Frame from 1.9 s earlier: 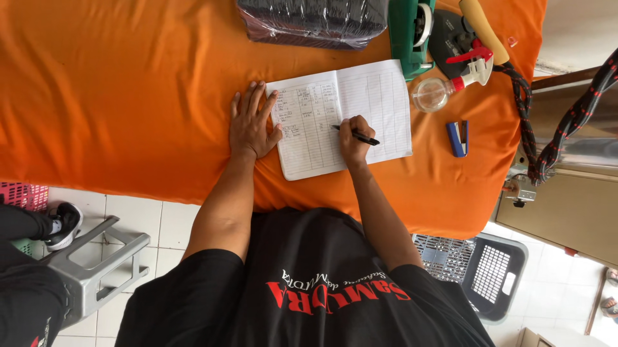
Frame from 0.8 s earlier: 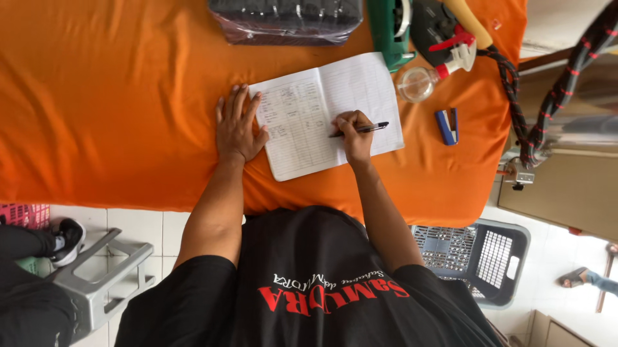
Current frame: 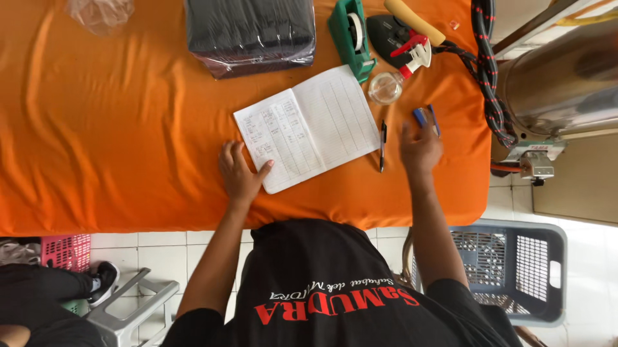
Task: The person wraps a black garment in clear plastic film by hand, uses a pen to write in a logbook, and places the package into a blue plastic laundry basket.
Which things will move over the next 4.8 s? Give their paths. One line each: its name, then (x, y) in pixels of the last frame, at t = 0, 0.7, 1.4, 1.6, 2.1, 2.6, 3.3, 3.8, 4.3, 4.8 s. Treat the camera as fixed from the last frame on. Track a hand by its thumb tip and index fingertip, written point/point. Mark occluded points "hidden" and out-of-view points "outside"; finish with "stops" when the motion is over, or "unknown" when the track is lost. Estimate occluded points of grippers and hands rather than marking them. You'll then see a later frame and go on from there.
black pen: (382, 147) (350, 165) (375, 142) (389, 130) (388, 123) (396, 111) (396, 111) hidden hidden hidden
red plaid logbook: (308, 129) (282, 138) (314, 134) (308, 137) (306, 139) (295, 148) (361, 155) (404, 151) stops
blue stapler: (426, 120) (380, 145) (377, 148) (392, 133) (400, 126) (351, 135) (403, 136) (350, 73) (244, 159) (283, 129)
plastic-wrapped black garment package: (250, 31) (250, 31) (250, 31) (250, 31) (250, 31) (250, 31) (250, 31) (250, 31) (222, 10) (220, 42)
left hand: (273, 166)/(244, 146) (242, 156)/(235, 153) (303, 163)/(275, 134) (298, 162)/(276, 134) (289, 160)/(273, 143) (279, 159)/(273, 152) (281, 139)/(274, 130) (256, 114)/(255, 112) (199, 131)/(199, 131) (208, 105)/(179, 108)
right hand: (404, 128)/(425, 111) (369, 156)/(380, 143) (371, 161)/(378, 152) (381, 144)/(391, 136) (390, 140)/(408, 121) (344, 146)/(346, 134) (381, 153)/(394, 132) (335, 78)/(343, 68) (227, 174)/(232, 162) (284, 142)/(281, 129)

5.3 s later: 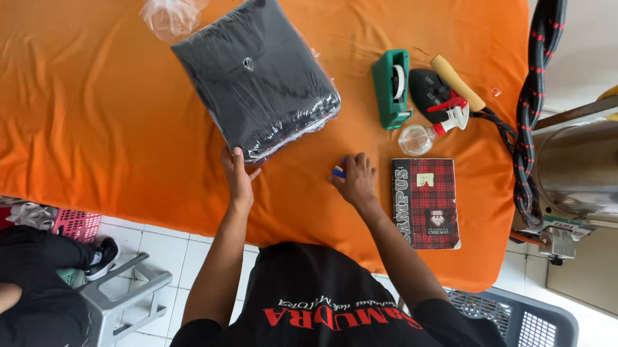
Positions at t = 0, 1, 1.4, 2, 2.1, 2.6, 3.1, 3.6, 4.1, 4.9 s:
blue stapler: (339, 173) (362, 178) (373, 181) stops
plastic-wrapped black garment package: (256, 82) (270, 149) (260, 166) (258, 163) (264, 162) (268, 158) (269, 153) (269, 150) stops
left hand: (237, 148)/(224, 149) (213, 151)/(209, 158) (271, 177)/(262, 159) (265, 178)/(263, 171) (267, 177)/(267, 174) (268, 166)/(265, 172) (267, 166)/(265, 170) (269, 162)/(266, 167) (269, 161)/(265, 167) (269, 157)/(265, 165)
right hand: (333, 186)/(346, 170) (330, 161)/(353, 134) (287, 184)/(284, 168) (271, 170)/(278, 173) (275, 170)/(281, 175) (401, 105)/(416, 94) (405, 105)/(415, 94) (401, 127)/(410, 116) (408, 125)/(411, 113) (402, 126)/(407, 115)

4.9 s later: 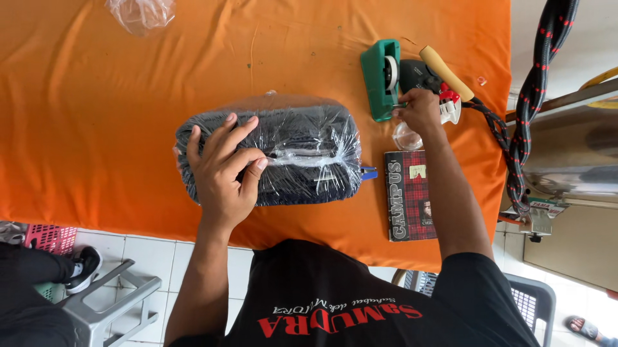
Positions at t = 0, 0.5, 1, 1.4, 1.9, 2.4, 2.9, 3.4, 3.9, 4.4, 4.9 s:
plastic-wrapped black garment package: (268, 151) (269, 153) (268, 154) (269, 148) (267, 150) (268, 150) (265, 160) (262, 163) (262, 159) (264, 154) (263, 159)
left hand: (268, 160)/(263, 168) (268, 162)/(263, 167) (270, 162)/(264, 168) (268, 158)/(265, 165) (267, 157)/(263, 165) (267, 156)/(263, 164) (263, 158)/(260, 151) (266, 160)/(261, 164) (263, 159)/(259, 159) (253, 151)/(256, 147) (268, 163)/(258, 161)
right hand: (393, 117)/(397, 106) (391, 118)/(394, 103) (388, 107)/(393, 102) (389, 106)/(396, 101) (392, 114)/(398, 102) (368, 121)/(360, 83) (270, 159)/(216, 151) (280, 161)/(194, 125) (266, 174)/(227, 175) (237, 148)/(184, 144) (259, 163)/(258, 160)

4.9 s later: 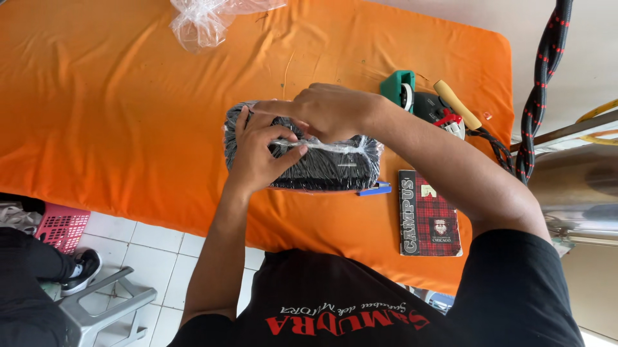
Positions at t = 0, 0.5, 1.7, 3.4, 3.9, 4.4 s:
plastic-wrapped black garment package: (302, 147) (301, 146) (313, 162) (305, 182) hidden hidden
blue plastic laundry basket: (433, 299) (433, 299) (433, 299) (433, 299) outside outside
left hand: (304, 154)/(294, 153) (306, 149)/(292, 152) (309, 179)/(290, 148) (241, 190)/(251, 185) unknown
right hand: (301, 147)/(302, 143) (304, 130)/(273, 104) (354, 206)/(357, 184) (347, 240)/(343, 222) outside outside

